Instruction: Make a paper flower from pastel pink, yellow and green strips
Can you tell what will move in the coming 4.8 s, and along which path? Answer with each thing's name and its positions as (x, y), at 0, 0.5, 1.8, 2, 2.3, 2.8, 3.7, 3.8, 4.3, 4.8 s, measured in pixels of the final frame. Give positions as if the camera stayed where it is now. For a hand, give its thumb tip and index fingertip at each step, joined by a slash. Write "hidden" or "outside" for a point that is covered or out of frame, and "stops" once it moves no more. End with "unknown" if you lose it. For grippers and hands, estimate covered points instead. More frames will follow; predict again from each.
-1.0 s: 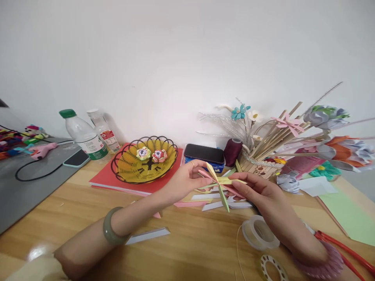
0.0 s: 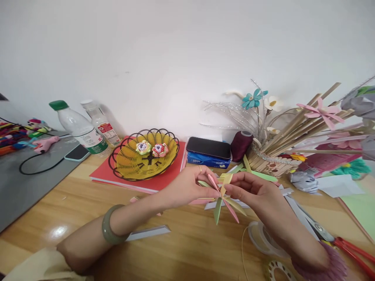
pink, yellow and green paper flower: (222, 196) (219, 200) (222, 196) (224, 198) (224, 200) (221, 196) (217, 202) (218, 203) (219, 210) (215, 209)
left hand: (225, 196)/(217, 186) (226, 183)/(218, 183) (222, 201)/(222, 193) (220, 201)/(222, 194) (219, 204)/(224, 200) (218, 203)/(221, 207) (217, 205)/(212, 208) (217, 207)/(213, 202) (221, 210)/(217, 202) (217, 206)/(212, 195)
right hand: (223, 186)/(227, 186) (221, 186)/(222, 187) (229, 201)/(230, 197) (232, 206)/(230, 201) (235, 208)/(232, 203) (241, 213)/(238, 215) (228, 206)/(235, 215) (224, 205)/(231, 209) (219, 202)/(229, 204) (217, 201)/(223, 202)

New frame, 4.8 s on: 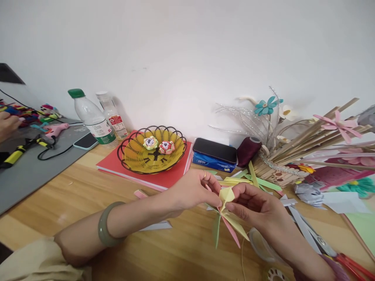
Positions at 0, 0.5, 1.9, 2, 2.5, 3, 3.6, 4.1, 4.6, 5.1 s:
pink, yellow and green paper flower: (222, 209) (223, 211) (225, 190) (224, 190) (224, 191) (225, 191) (224, 185) (223, 198) (227, 193) (228, 197)
left hand: (225, 207)/(219, 195) (223, 208)/(221, 197) (228, 182)/(219, 183) (227, 180)/(218, 182) (226, 179)/(217, 181) (226, 180)/(218, 182) (223, 183)/(212, 182) (229, 183)/(228, 191) (234, 199)/(232, 193) (230, 201)/(225, 194)
right hand: (225, 202)/(231, 204) (224, 206)/(230, 204) (228, 195)/(229, 215) (228, 196)/(231, 217) (228, 197)/(234, 220) (228, 196)/(236, 219) (243, 179)/(240, 174) (242, 195)/(243, 199) (237, 202)/(236, 195) (240, 206)/(235, 196)

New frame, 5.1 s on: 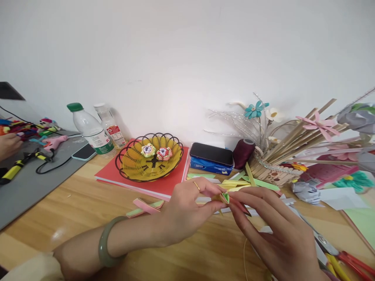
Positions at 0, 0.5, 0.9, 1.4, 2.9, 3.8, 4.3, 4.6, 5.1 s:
pink, yellow and green paper flower: (223, 199) (225, 201) (225, 204) (223, 207) (222, 220) (222, 218) (220, 213) stops
left hand: (225, 203)/(220, 197) (222, 207)/(220, 201) (226, 214)/(218, 207) (231, 212)/(223, 202) (226, 217)/(219, 203) (225, 215)/(220, 205) (220, 209)/(217, 200) (219, 210)/(216, 202) (223, 206)/(216, 204)
right hand: (235, 207)/(229, 198) (237, 205)/(234, 204) (238, 209)/(238, 217) (232, 206)/(234, 206) (226, 209)/(228, 210) (226, 213)/(227, 214) (224, 208)/(226, 210) (224, 208)/(228, 211) (227, 206)/(231, 211)

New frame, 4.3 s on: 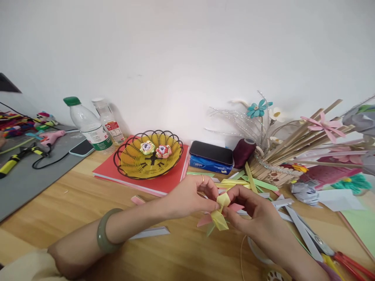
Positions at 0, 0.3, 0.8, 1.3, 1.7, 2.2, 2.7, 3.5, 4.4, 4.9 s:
pink, yellow and green paper flower: (220, 212) (220, 211) (221, 210) (220, 208) (218, 194) (222, 194) (217, 197) (211, 198) (203, 194) (203, 198)
left hand: (219, 208)/(217, 199) (218, 209)/(215, 201) (222, 205)/(216, 203) (218, 203)/(216, 206) (212, 198)/(211, 209) (223, 194)/(228, 186) (224, 189)/(219, 195) (217, 178)/(219, 184) (206, 168)/(210, 182) (203, 173)/(204, 187)
right hand: (224, 208)/(225, 209) (224, 207)/(228, 210) (226, 205)/(230, 210) (227, 203)/(228, 209) (229, 198)/(236, 222) (221, 200)/(224, 218) (218, 202)/(220, 219) (215, 202)/(215, 222) (226, 194)/(226, 214) (211, 211)/(209, 214)

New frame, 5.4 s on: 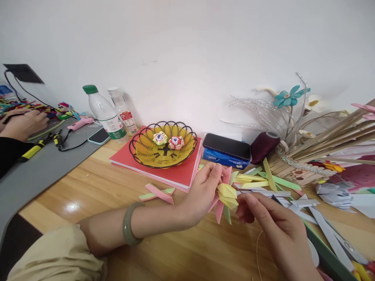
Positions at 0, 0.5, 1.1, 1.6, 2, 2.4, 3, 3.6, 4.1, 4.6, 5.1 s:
pink, yellow and green paper flower: (225, 194) (233, 198) (236, 202) (236, 193) (239, 186) (240, 186) (241, 190) (242, 192) (244, 192) (247, 196) (242, 202)
left hand: (222, 162)/(222, 182) (233, 169)/(234, 181) (244, 192)/(240, 193) (242, 192)/(239, 195) (243, 187)/(249, 186) (237, 190)/(248, 182) (235, 193)/(251, 185) (235, 194)/(252, 186) (236, 197)/(250, 191) (241, 202)/(247, 197) (247, 201)/(245, 200)
right hand: (243, 197)/(239, 212) (246, 191)/(245, 184) (246, 191)/(247, 184) (244, 192)/(236, 182) (249, 197)/(242, 183) (249, 198)/(245, 184) (251, 201)/(245, 187) (251, 202)/(248, 193) (250, 200)/(250, 199) (251, 201)/(253, 200) (252, 205)/(256, 213)

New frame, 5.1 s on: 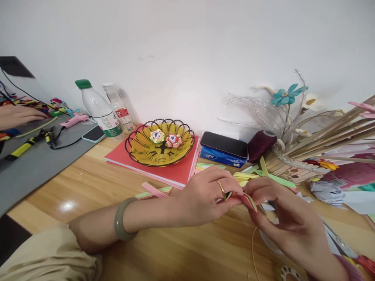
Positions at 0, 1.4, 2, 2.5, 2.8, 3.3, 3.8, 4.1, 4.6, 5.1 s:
pink, yellow and green paper flower: (240, 200) (237, 198) (232, 210) (234, 211) (232, 207) (233, 210) (233, 207) (233, 210) (231, 212) (229, 212)
left hand: (245, 199)/(243, 198) (244, 200)/(235, 200) (243, 209)/(235, 198) (242, 211)/(237, 201) (244, 205)/(233, 197) (243, 206)/(232, 195) (243, 205)/(236, 196) (243, 206)/(238, 197) (246, 210)/(237, 200) (245, 205)/(236, 201)
right hand: (249, 203)/(253, 211) (246, 200)/(246, 201) (239, 199)/(240, 201) (239, 198)/(240, 201) (237, 199)/(240, 200) (239, 202)/(241, 203) (242, 197)/(239, 200) (238, 201)/(238, 203) (240, 206)/(240, 205) (239, 200)/(240, 206)

